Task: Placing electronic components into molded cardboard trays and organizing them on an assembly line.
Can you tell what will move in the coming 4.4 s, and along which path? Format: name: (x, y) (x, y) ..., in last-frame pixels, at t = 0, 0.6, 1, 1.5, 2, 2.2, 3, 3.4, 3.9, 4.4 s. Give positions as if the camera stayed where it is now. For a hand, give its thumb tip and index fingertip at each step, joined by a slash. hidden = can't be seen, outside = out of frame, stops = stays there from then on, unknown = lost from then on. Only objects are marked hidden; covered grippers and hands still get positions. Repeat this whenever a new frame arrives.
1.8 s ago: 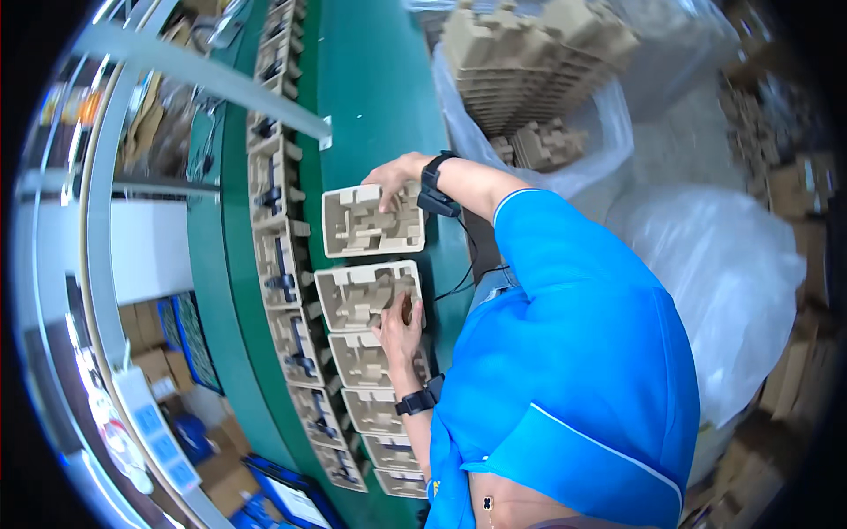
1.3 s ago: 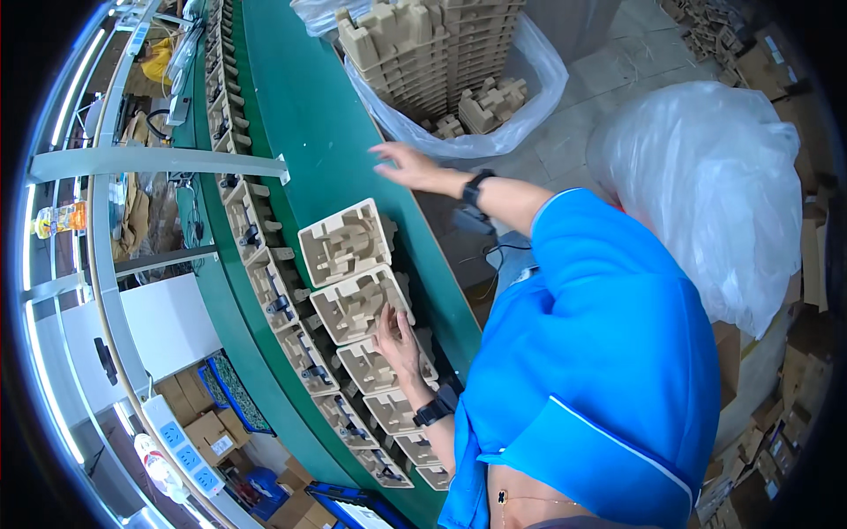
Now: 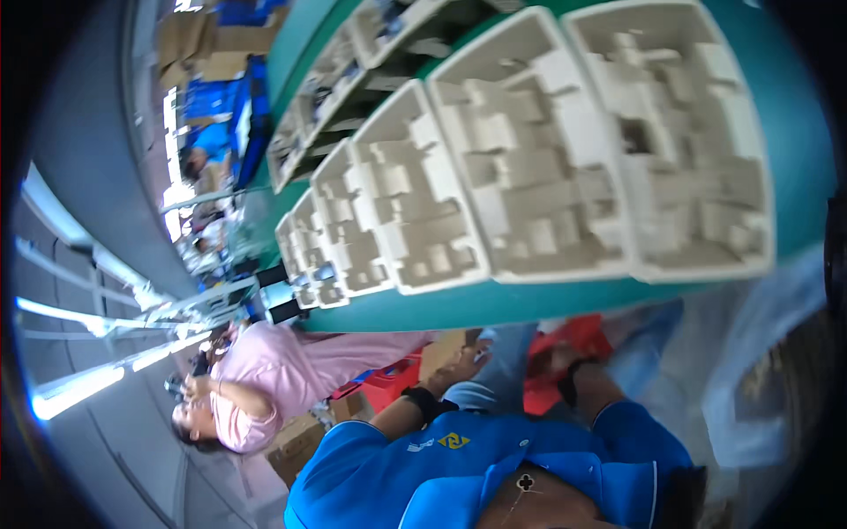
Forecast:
cardboard tray with black component: (315, 249) (315, 249) (315, 249) (315, 249) (315, 249) (315, 249) (324, 194) (335, 175) (341, 174) (280, 177)
cardboard tray with black component: (292, 258) (292, 258) (292, 258) (292, 258) (299, 292) (311, 310) (311, 295) (307, 262) (260, 227) (260, 227)
left hand: (491, 355)/(491, 340) (463, 352)/(464, 342) (376, 351)/(380, 351) (304, 270)/(287, 261) (301, 289)/(288, 279) (313, 312)/(297, 303) (314, 331)/(292, 318) (303, 309)/(284, 294) (312, 283)/(292, 271) (288, 257)/(282, 253)
right hand: (548, 366)/(550, 360) (537, 342)/(534, 330) (582, 286)/(581, 274) (557, 274)/(560, 256) (364, 378)/(338, 354) (294, 258)/(276, 241) (304, 178)/(310, 161) (316, 161)/(326, 143) (337, 170)/(345, 157) (318, 209)/(297, 182)

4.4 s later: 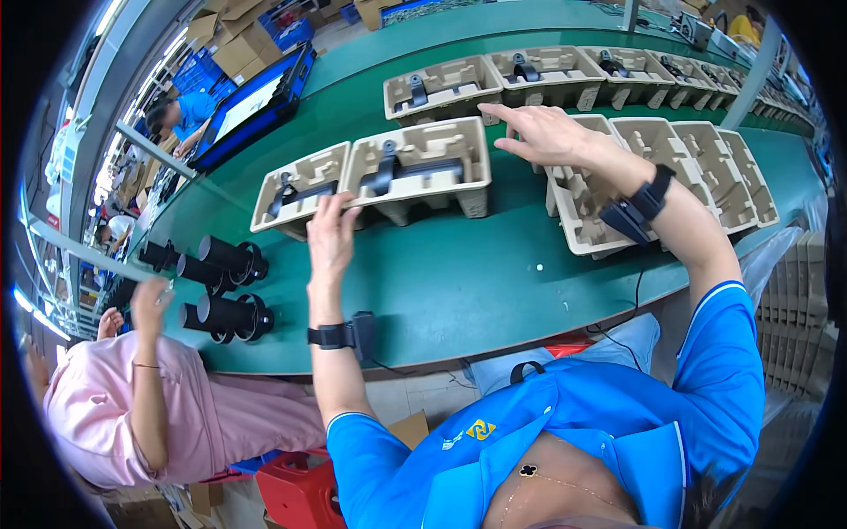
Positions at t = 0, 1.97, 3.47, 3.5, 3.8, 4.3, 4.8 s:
left hand: (354, 209)/(350, 198) (234, 246)/(208, 239) (423, 528)/outside (427, 526)/outside (257, 440)/(243, 445) (194, 277)/(164, 271) (194, 259)/(171, 251)
right hand: (505, 142)/(492, 107) (692, 225)/(711, 206) (495, 308)/(488, 303) (492, 309)/(485, 304) (485, 311)/(477, 307) (481, 292)/(475, 289) (466, 281)/(460, 277)

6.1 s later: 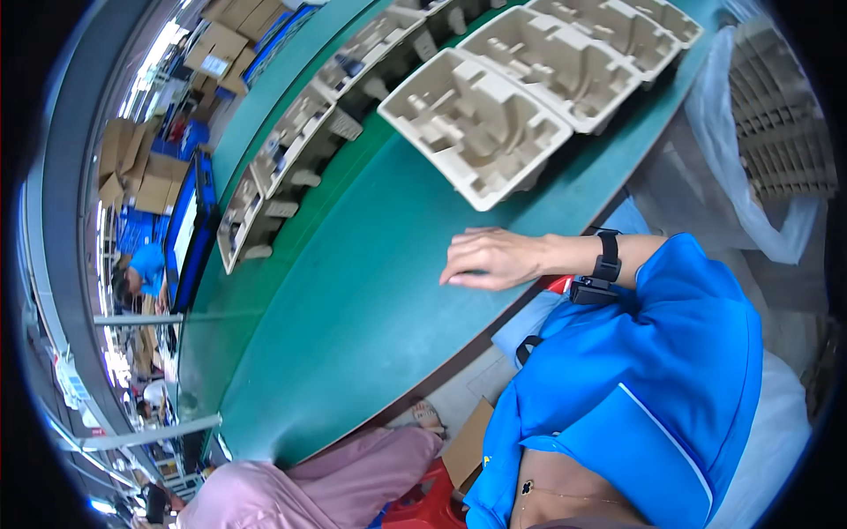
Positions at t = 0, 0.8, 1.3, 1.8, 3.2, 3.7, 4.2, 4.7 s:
molded cardboard tray: (662, 19) (625, 1) (469, 62) stops
molded cardboard tray: (611, 32) (608, 10) (507, 97) stops
molded cardboard tray: (553, 66) (546, 52) (431, 182) stops
molded cardboard tray: (474, 127) (446, 128) hidden hidden hidden hidden hidden hidden
left hand: (316, 430)/(295, 437) (489, 163)/(441, 137) (619, 49)/(551, 11) unknown
right hand: (460, 282)/(452, 282) (676, 8)/outside (699, 56)/(672, 30) (783, 189)/(778, 193) (787, 163)/(785, 163) (796, 170)/(792, 167) (818, 214)/(814, 207) (789, 135)/(779, 119)

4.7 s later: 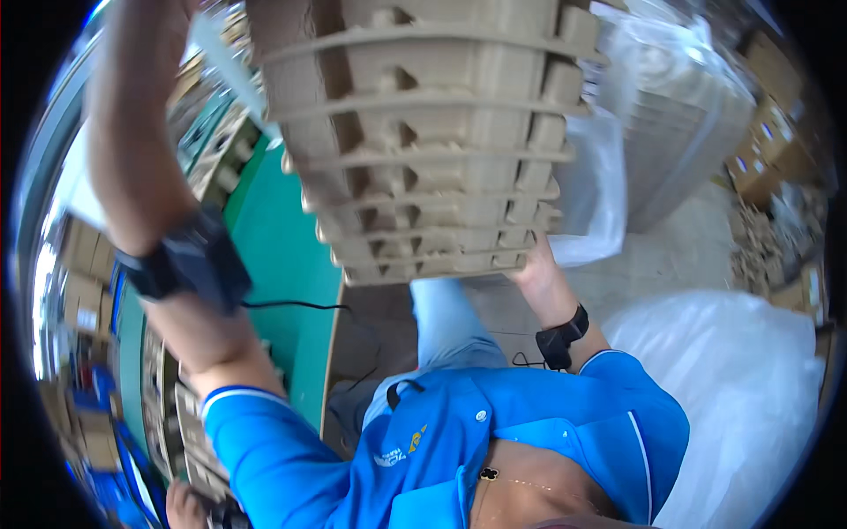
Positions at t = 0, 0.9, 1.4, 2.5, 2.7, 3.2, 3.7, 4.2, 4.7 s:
molded cardboard tray: (193, 405) (193, 405) (212, 410) (237, 408) (238, 409) (239, 406) (238, 406) (235, 411) (234, 413)
molded cardboard tray: (209, 489) (209, 489) (213, 472) (239, 477) stops
stack of nested cardboard trays: (423, 145) (287, 241) stops
right hand: (503, 202)/(475, 197) (270, 341)/(262, 353) (244, 415)/(224, 400) (276, 425)/(262, 400) (276, 426)/(262, 400) (277, 424)/(264, 396) (277, 424)/(264, 399) (272, 431)/(259, 407) (269, 433)/(256, 410)

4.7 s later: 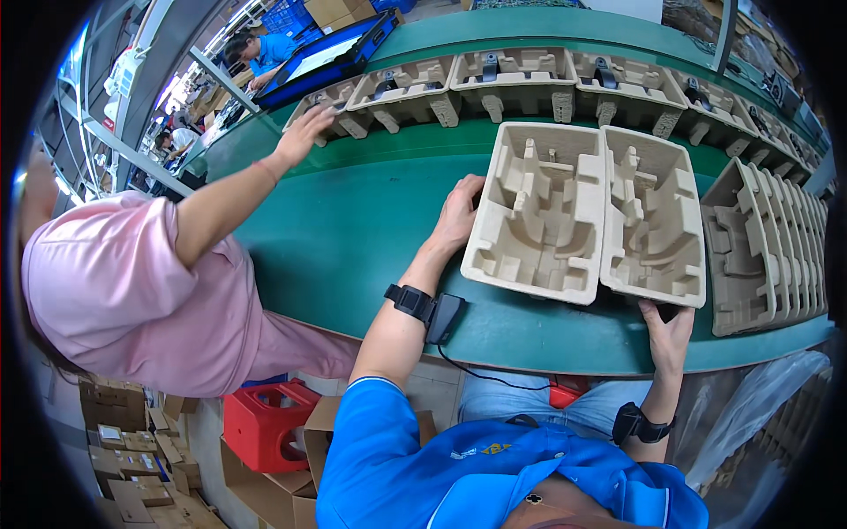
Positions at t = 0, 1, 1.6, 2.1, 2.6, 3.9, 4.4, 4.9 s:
molded cardboard tray: (652, 217) (635, 177) (631, 166) stops
molded cardboard tray: (536, 212) (506, 165) (631, 199) hidden hidden hidden hidden hidden
stack of nested cardboard trays: (765, 246) (765, 246) (800, 203) (818, 240) stops
left hand: (498, 202)/(495, 184) (498, 176)/(497, 156) (682, 267)/(702, 221) unknown
right hand: (644, 299)/(672, 272) (668, 268)/(713, 216) (784, 270)/(801, 255) unknown

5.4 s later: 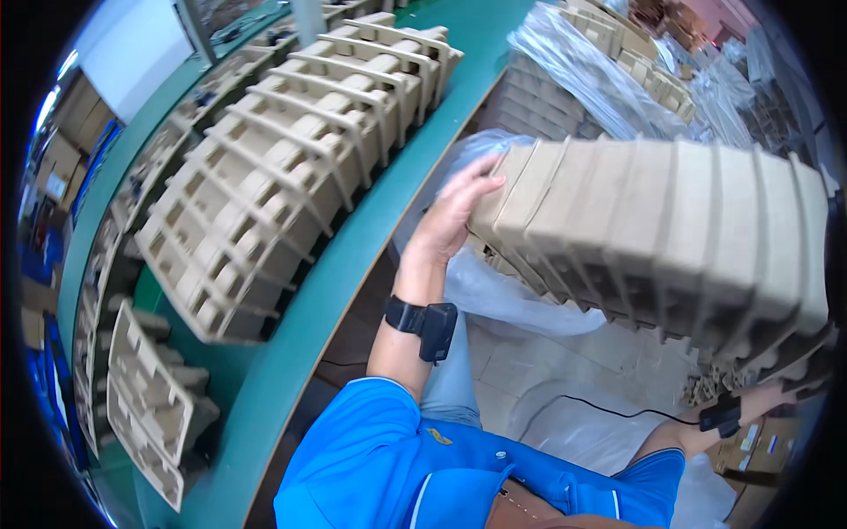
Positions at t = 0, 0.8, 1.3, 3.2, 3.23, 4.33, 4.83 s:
molded cardboard tray: (143, 450) (143, 450) (143, 450) outside outside (93, 462) hidden
stack of nested cardboard trays: (648, 238) (221, 190) (120, 369) stops
black cylindrical component: hidden hidden hidden outside hidden (92, 465) hidden
left hand: (496, 174)/(507, 159) (62, 341)/(65, 310) unknown

